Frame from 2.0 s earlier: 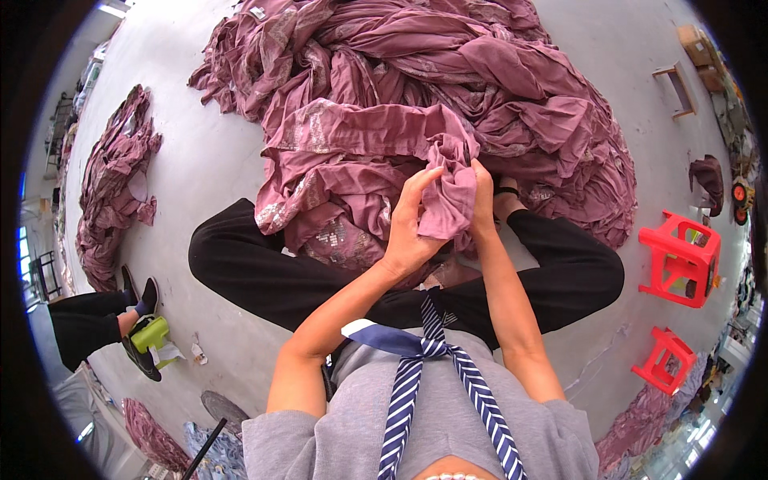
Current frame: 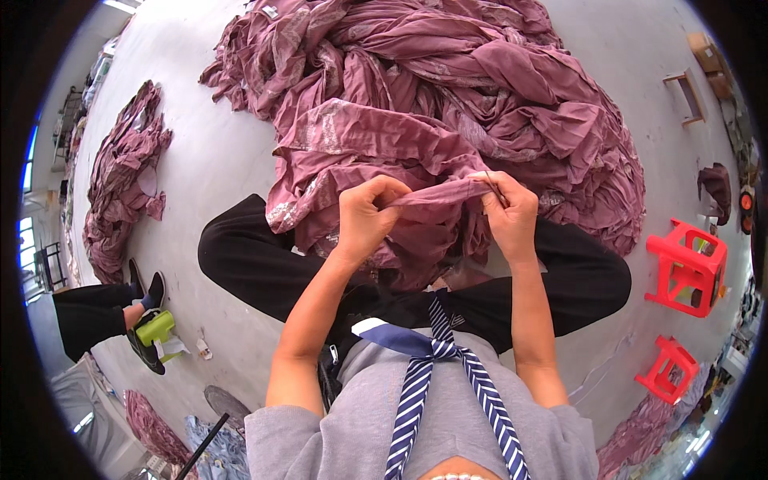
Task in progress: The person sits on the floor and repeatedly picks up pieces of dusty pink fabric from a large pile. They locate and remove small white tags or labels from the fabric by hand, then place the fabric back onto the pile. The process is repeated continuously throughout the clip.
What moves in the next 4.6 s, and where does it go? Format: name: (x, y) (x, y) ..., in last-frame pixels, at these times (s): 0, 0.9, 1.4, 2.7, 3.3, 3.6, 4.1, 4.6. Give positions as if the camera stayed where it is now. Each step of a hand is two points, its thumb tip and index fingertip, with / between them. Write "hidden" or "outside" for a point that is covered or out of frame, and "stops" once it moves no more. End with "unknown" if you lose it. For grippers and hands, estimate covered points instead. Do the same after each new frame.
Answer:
small thread snips: (496, 192) (503, 187) (496, 183) (487, 175) (497, 191) (476, 209) hidden hidden
dusty pink patterned garment: (378, 174) (379, 174) (374, 172) (380, 170) (365, 188) (370, 186) (515, 179) (546, 156)
left hand: (401, 204)/(406, 193) (400, 210)/(400, 193) (424, 196)/(440, 200) (430, 212)/(440, 217) (360, 188)/(342, 135) (323, 183)/(312, 151) (393, 211)/(395, 202) (390, 224)/(388, 221)
right hand: (478, 190)/(475, 178) (486, 194)/(483, 204) (487, 188)/(490, 183) (487, 169)/(488, 178) (474, 203)/(480, 199) (458, 222)/(469, 214) (590, 189)/(590, 183) (517, 186)/(517, 194)

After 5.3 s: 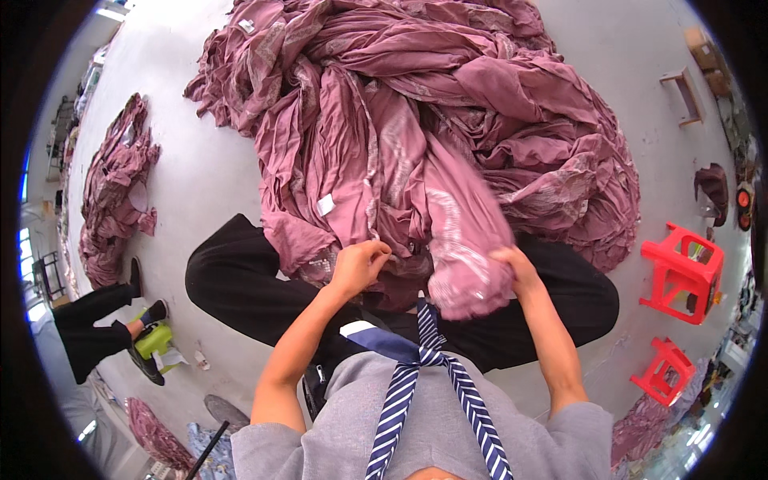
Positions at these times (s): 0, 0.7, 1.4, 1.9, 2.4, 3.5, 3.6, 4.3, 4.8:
small thread snips: hidden (426, 186) (395, 170) (432, 144) (463, 123) (434, 187) (438, 188) (481, 191) (630, 232)
dusty pink patterned garment: (460, 228) (338, 178) (318, 170) (326, 180) (368, 174) (300, 202) (296, 209) (311, 229) (406, 233)
left hand: (389, 257)/(388, 251) (319, 210)/(327, 204) (352, 170)/(349, 164) (389, 236)/(390, 228) (330, 210)/(324, 196) (371, 185)/(366, 166) (370, 190)/(359, 163) (405, 240)/(412, 198) (346, 188)/(346, 178)
right hand: (490, 256)/(476, 249) (407, 183)/(398, 182) (378, 175)/(382, 168) (378, 150)/(384, 139) (444, 124)/(448, 130) (418, 193)/(415, 185) (421, 195)/(417, 190) (458, 203)/(455, 202) (607, 226)/(594, 213)

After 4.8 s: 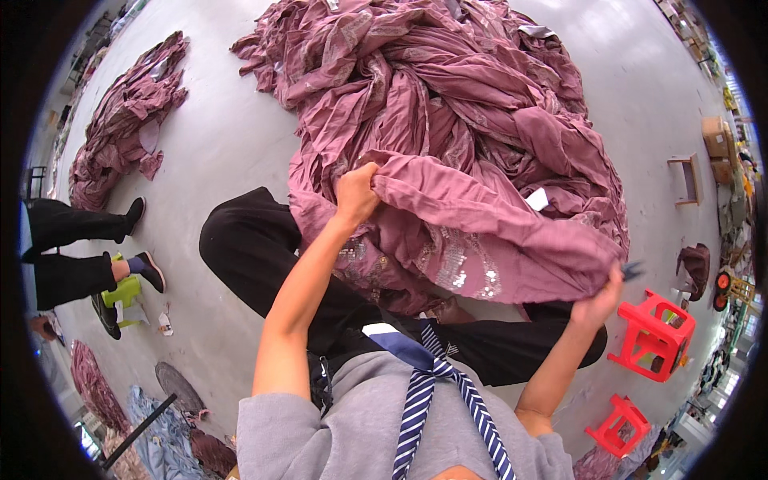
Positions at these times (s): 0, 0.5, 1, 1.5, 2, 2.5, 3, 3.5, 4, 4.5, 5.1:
small thread snips: (629, 272) (582, 246) hidden hidden hidden (555, 240) (489, 127) (456, 228) (422, 234) (507, 145) (436, 251)
dusty pink patterned garment: (480, 234) (487, 235) (532, 187) (541, 208) stops
dusty pink patterned garment: hidden hidden (443, 170) (428, 172) (480, 211) (494, 217) (394, 188) (389, 195) (382, 191) (386, 184) (382, 182)
left hand: (390, 188)/(392, 179) (470, 311)/(481, 296) (385, 221)/(387, 208) (369, 249)/(356, 244) (399, 234)/(397, 218) (467, 240)/(474, 235) (353, 213)/(361, 211) (329, 216)/(320, 200) (393, 270)/(386, 256) (374, 213)/(379, 210) (339, 181)/(343, 178)
right hand: (612, 266)/(602, 254) (557, 264)/(561, 258) (541, 182)/(551, 175) (417, 198)/(432, 194) (527, 219)/(518, 217) (538, 248)/(530, 241) (480, 118)/(467, 108) (436, 230)/(439, 233) (407, 239)/(409, 244) (481, 147)/(469, 144) (422, 268)/(424, 255)

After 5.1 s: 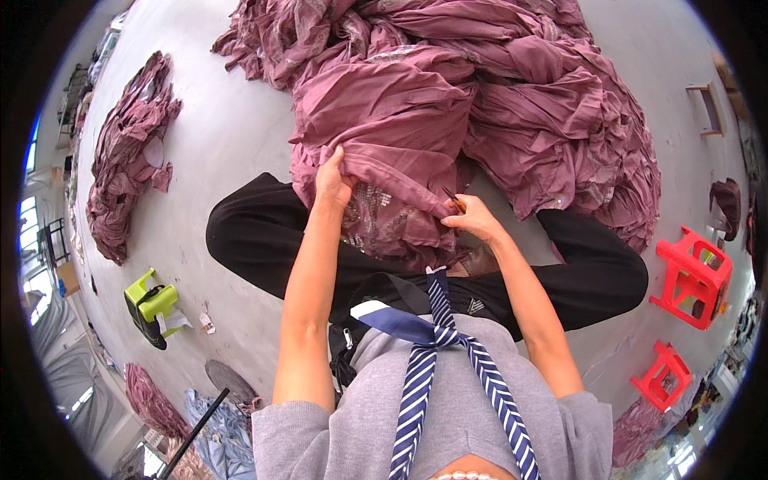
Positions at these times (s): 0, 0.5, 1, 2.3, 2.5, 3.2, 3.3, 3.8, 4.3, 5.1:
small thread snips: (454, 200) (485, 185) (512, 178) (482, 198) (483, 199) (631, 252) (658, 243) hidden hidden hidden
dusty pink patterned garment: (384, 138) (384, 141) (390, 138) (389, 142) (388, 143) (454, 157) (461, 151) (439, 167) (529, 113) (560, 119)
left hand: (339, 146)/(344, 143) (431, 158)/(431, 145) (449, 186)/(455, 195) (445, 182)/(455, 190) (447, 183)/(457, 191) (360, 122)/(367, 93) (339, 120)/(341, 101) (492, 264)/(495, 245) (403, 188)/(399, 161) (295, 168)/(303, 155)
right hand: (441, 221)/(442, 206) (468, 208)/(467, 192) (490, 194)/(487, 182) (478, 206)/(491, 191) (479, 204)/(493, 192) (593, 250)/(599, 245) (633, 235)/(632, 232) (511, 213)/(508, 201) (585, 76)/(596, 71) (414, 134)/(420, 143)

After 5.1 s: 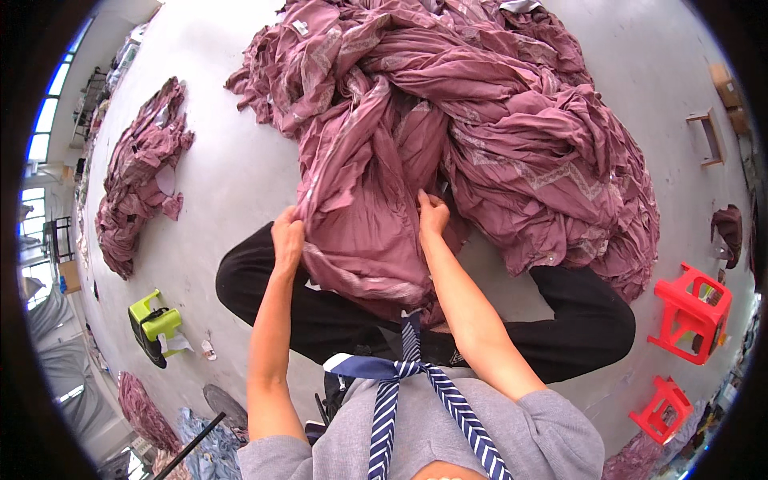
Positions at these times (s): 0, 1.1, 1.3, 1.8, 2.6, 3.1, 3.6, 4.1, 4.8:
dusty pink patterned garment: (372, 204) (451, 194) (453, 187) (450, 179) (384, 232) (380, 240) (408, 238) (410, 238) (424, 236)
left hand: (299, 223)/(307, 210) (440, 176)/(453, 175) (423, 146)/(435, 142) (430, 167)/(437, 160) (322, 214)/(332, 189) (299, 212)/(293, 195) (361, 251)/(368, 255) (379, 220)/(385, 215) (391, 275)/(379, 231)
right hand: (414, 191)/(421, 198) (508, 196)/(492, 189) (516, 188)/(500, 181) (514, 203)/(502, 202) (445, 242)/(433, 239) (436, 246)/(421, 245) (446, 247)/(436, 233) (441, 274)/(437, 255) (472, 239)/(465, 219)

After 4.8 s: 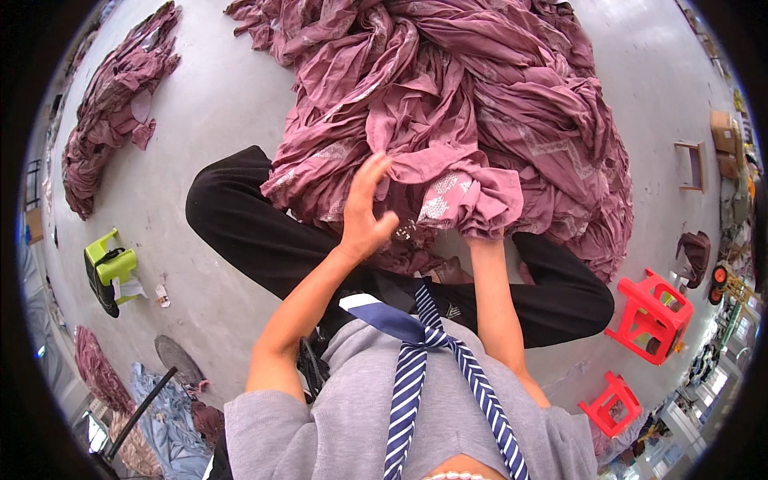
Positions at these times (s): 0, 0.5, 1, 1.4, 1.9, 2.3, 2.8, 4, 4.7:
small thread snips: hidden hidden hidden (531, 185) (548, 191) (520, 196) (480, 204) (474, 202) (513, 177)
dusty pink patterned garment: (438, 168) (442, 167) (433, 152) (446, 164) (448, 158) (452, 157) (443, 147) (445, 145) (449, 151)
left hand: (390, 209)/(387, 159) (444, 196)/(436, 189) (453, 217)/(457, 205) (388, 188)/(389, 178) (457, 198)/(445, 192) (454, 181)/(440, 184) (450, 189)/(445, 190) (457, 193)/(450, 195) (452, 220)/(453, 212)
right hand: (471, 189)/(465, 168) (489, 204)/(484, 199) (447, 217)/(467, 176) (503, 186)/(510, 200) (519, 189)/(523, 196) (542, 212)/(547, 209) (481, 208)/(491, 199) (473, 208)/(484, 201) (499, 176)/(497, 185)

